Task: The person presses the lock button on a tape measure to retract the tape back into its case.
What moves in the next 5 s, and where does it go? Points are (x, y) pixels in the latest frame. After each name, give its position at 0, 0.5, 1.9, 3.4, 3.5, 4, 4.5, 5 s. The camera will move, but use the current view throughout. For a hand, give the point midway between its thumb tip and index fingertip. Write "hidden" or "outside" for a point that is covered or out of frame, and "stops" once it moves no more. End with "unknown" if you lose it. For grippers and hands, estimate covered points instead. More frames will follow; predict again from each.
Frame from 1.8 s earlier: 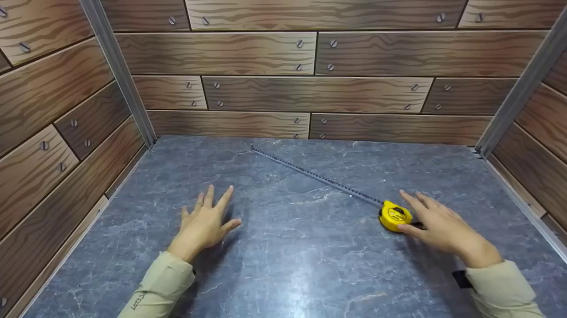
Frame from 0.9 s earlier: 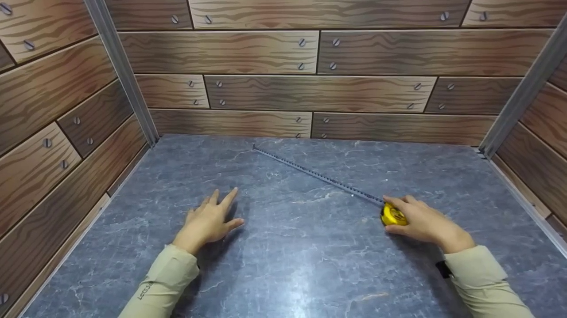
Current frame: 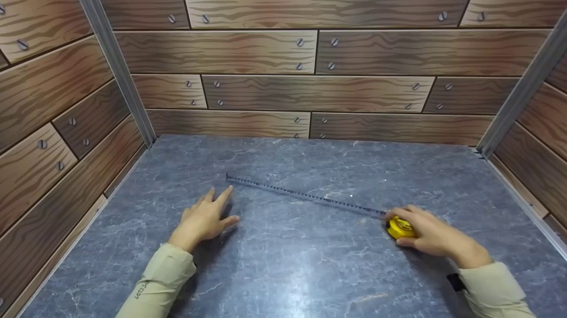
yellow tape measure: (401, 227) (410, 231) (413, 227) (414, 228) (414, 229) (411, 226) stops
left hand: (244, 205) (232, 196) (214, 203) (209, 208) (209, 208) (207, 208) (208, 208) (211, 210)
right hand: (393, 233) (404, 238) (407, 237) (407, 237) (408, 238) (405, 236) (403, 228) (402, 229)

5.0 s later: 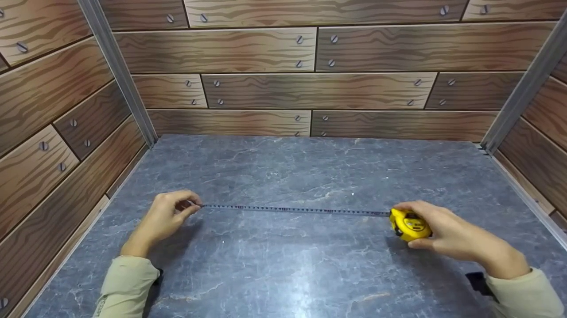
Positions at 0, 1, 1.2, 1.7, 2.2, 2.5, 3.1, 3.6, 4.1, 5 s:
left hand: (212, 210) (218, 213) (219, 214) (222, 214) (225, 216) (227, 216) (234, 216) (238, 215) (241, 214) (246, 213)

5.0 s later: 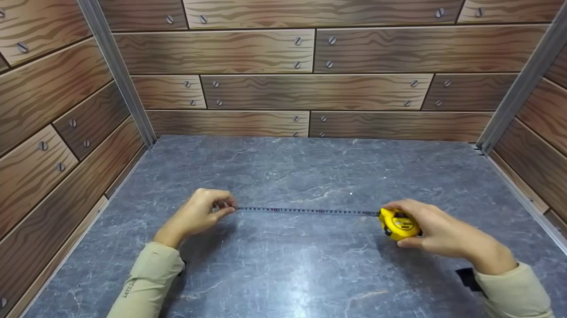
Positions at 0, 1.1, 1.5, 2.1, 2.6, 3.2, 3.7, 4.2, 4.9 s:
yellow tape measure: (400, 224) (396, 224) (395, 225) (392, 226) (392, 226) (390, 227) (387, 227) (386, 228) (382, 229)
left hand: (246, 213) (252, 212) (255, 213) (259, 215) (261, 216) (263, 217) (265, 217) (267, 218) (270, 218)
right hand: (394, 228) (390, 227) (389, 228) (387, 228) (385, 229) (384, 230) (382, 231) (381, 232) (377, 232)

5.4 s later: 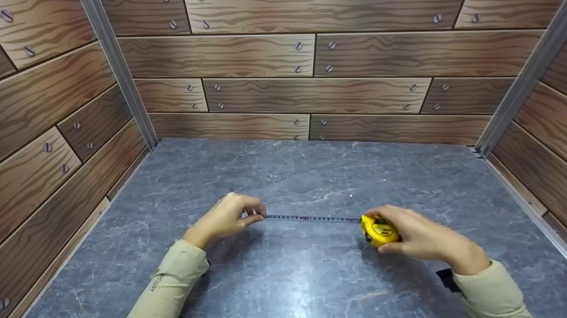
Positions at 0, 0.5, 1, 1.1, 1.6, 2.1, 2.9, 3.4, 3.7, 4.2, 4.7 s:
yellow tape measure: (380, 231) (378, 233) (377, 234) (377, 234) (374, 235) (371, 237) (367, 238) (365, 240) (363, 241) (361, 242) (359, 244)
left hand: (273, 221) (275, 222) (278, 225) (278, 225) (280, 226) (282, 227) (284, 229) (286, 231) (287, 232) (290, 234) (292, 236)
right hand: (375, 234) (373, 235) (373, 237) (372, 237) (369, 238) (367, 240) (364, 244) (363, 245) (361, 245) (359, 247) (357, 249)

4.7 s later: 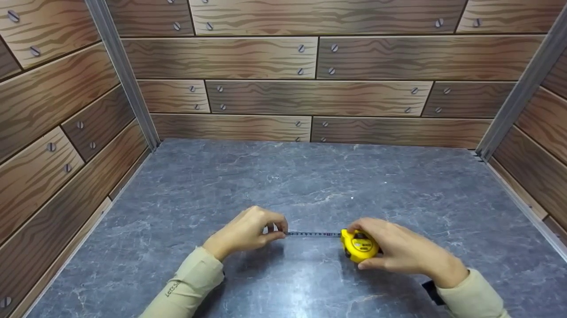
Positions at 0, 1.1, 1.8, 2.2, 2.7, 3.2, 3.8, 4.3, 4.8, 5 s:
yellow tape measure: (361, 246) (353, 252) (350, 255) (348, 256) (347, 257) (345, 258) (343, 260) (341, 262) (338, 264) (337, 265)
left hand: (294, 238) (302, 246) (305, 248) (306, 250) (308, 250) (308, 251) (310, 253) stops
right hand: (359, 251) (353, 257) (349, 260) (348, 262) (349, 265) (348, 266) (346, 270) (344, 272) (341, 274) (340, 275)

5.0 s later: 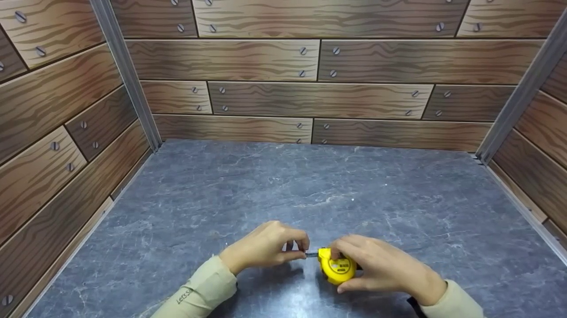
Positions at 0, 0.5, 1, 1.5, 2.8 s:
yellow tape measure: (338, 266) (335, 268) (334, 269) (333, 270) (343, 244)
right hand: (340, 275) (338, 275) (336, 274) (335, 277) (348, 254)

